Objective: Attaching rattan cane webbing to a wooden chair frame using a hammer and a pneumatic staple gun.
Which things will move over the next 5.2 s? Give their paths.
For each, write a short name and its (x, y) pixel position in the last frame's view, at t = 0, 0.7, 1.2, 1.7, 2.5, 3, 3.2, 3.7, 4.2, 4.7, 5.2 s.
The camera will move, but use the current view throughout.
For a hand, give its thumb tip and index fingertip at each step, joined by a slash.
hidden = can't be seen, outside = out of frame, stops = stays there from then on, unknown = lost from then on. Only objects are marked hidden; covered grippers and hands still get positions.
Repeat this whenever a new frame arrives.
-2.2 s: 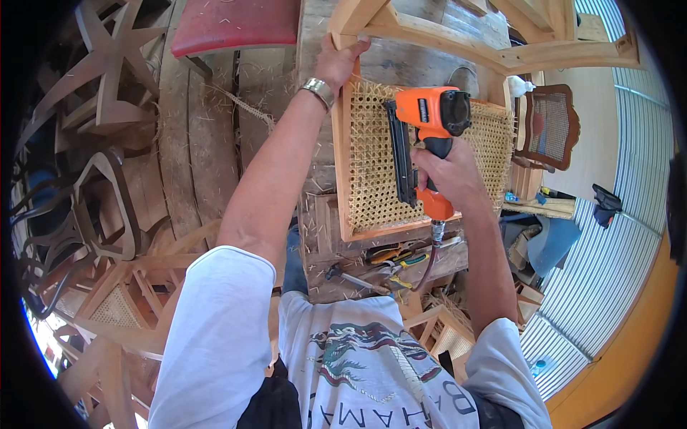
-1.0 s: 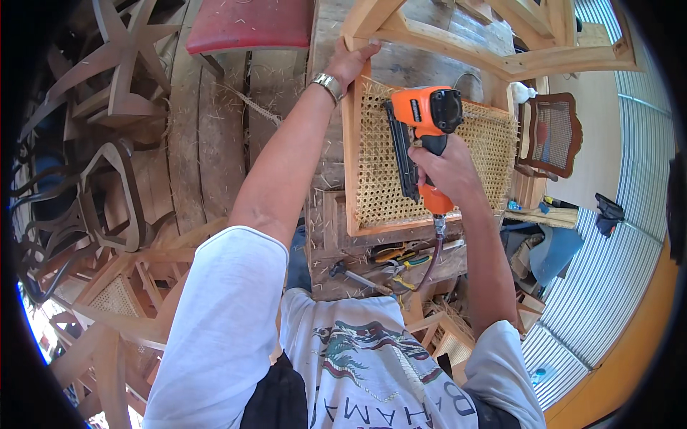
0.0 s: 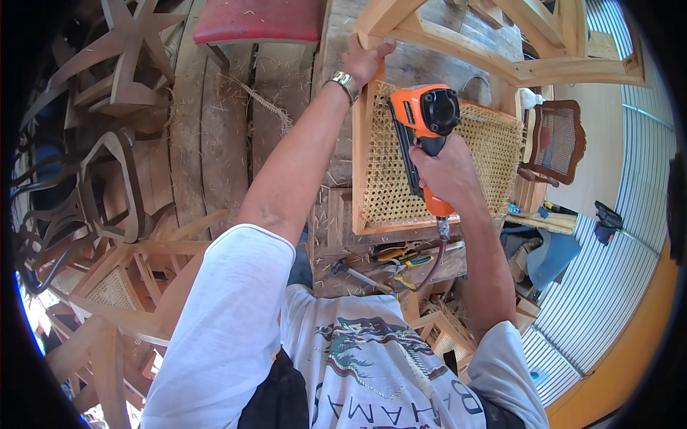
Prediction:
orange and black pneumatic staple gun: (426, 135) (428, 137) (416, 136) (428, 139) (445, 227) (468, 306) (483, 276) (471, 247) (480, 249) (478, 261) (486, 258)
left hand: (394, 45)/(362, 39) (396, 45)/(360, 37) (396, 46)/(362, 39) (391, 45)/(363, 39) (377, 37)/(366, 35) (405, 60)/(383, 22) (442, 152)/(452, 114) (478, 196)/(483, 168) (375, 208)/(360, 184) (344, 154)/(330, 155) (328, 156)/(318, 156)
right hand: (415, 149)/(418, 155) (417, 151)/(420, 156) (402, 148)/(407, 152) (413, 153)/(416, 158) (434, 243)/(439, 222) (468, 301)/(469, 300) (477, 280)/(482, 272) (465, 259)/(482, 241) (472, 257)/(493, 241) (455, 181)/(461, 161) (488, 239)/(495, 229)

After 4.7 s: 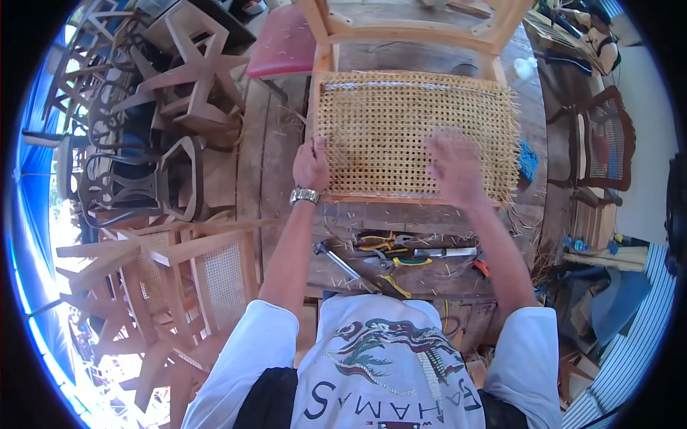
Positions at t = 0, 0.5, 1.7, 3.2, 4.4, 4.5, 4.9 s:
orange and black pneumatic staple gun: (482, 267) (499, 267) stops
left hand: (319, 138)/(318, 145) (304, 138)/(310, 146) (317, 110)/(308, 122) (333, 106)/(327, 119) (311, 94)/(355, 104) stops
right hand: (443, 165)/(442, 141) (518, 255)/(531, 246) (496, 282)/(512, 265) (315, 178)/(337, 145) (332, 185)/(347, 153) (332, 182)/(347, 150) (327, 173)/(340, 140)

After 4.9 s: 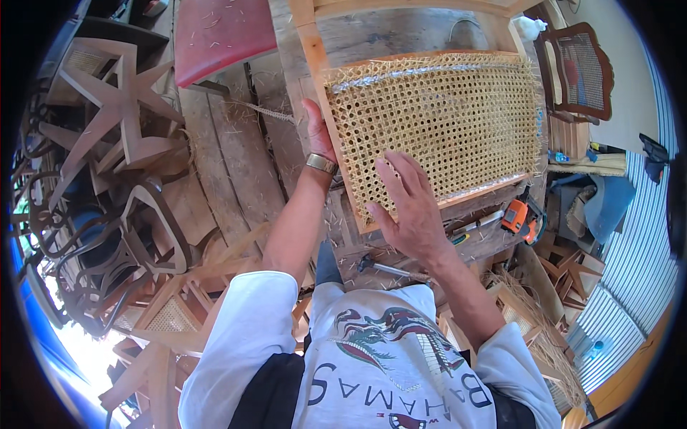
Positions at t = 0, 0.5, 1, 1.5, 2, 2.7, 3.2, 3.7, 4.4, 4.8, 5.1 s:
left hand: (299, 100)/(347, 88) (297, 102)/(358, 90) (294, 97)/(354, 94) (319, 145)/(332, 144) (346, 154)/(331, 149) (326, 163)/(321, 158) (331, 127)/(317, 128) (334, 184)/(331, 181) (334, 156)/(330, 156) (325, 154)/(324, 153) (332, 157)/(328, 151)
right hand: (371, 205)/(379, 163) (343, 172)/(351, 132) (397, 191)/(406, 162) (415, 277)/(418, 264) (436, 278)/(436, 269) (452, 268)/(453, 261) (454, 265)/(455, 255) (458, 261)/(459, 256) (453, 266)/(455, 260) (449, 263)/(451, 256) (448, 261)/(450, 254)

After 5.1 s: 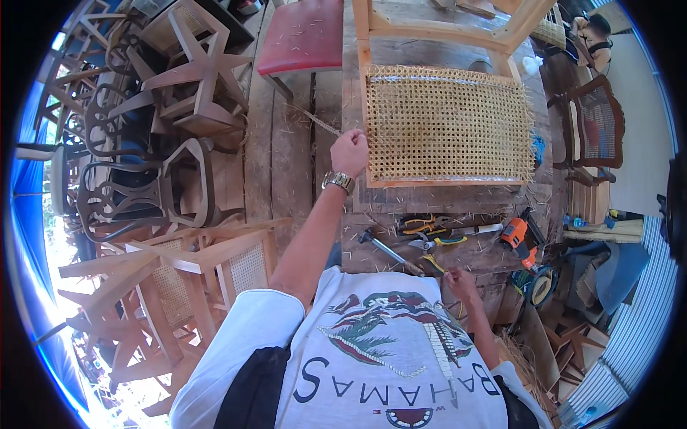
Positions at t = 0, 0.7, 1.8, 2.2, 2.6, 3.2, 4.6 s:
left hand: (361, 135)/(360, 134) (372, 147)/(366, 138) (343, 103)/(351, 117) (340, 86)/(376, 103) (351, 80)/(378, 90) (352, 83)/(380, 92) (358, 111)/(360, 114)
right hand: (446, 274)/(449, 271) (444, 275)/(446, 272) (446, 279)/(449, 276) (441, 317)/(444, 317) (408, 318)/(409, 319) (493, 279)/(510, 273) (455, 263)/(459, 255)

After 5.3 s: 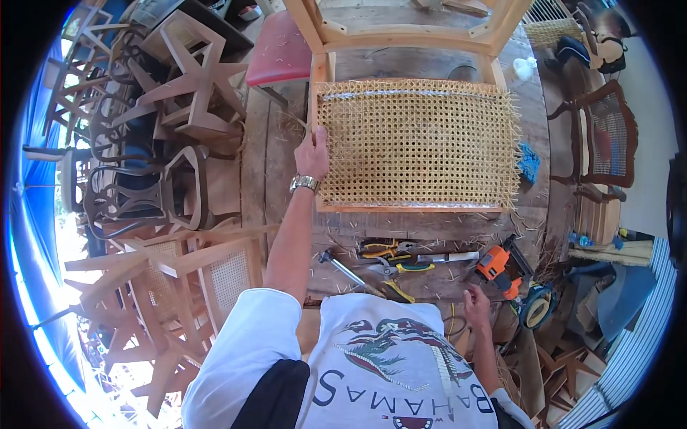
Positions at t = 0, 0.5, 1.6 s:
left hand: (321, 126)/(320, 138) (314, 123)/(317, 137) (311, 165)/(308, 158)

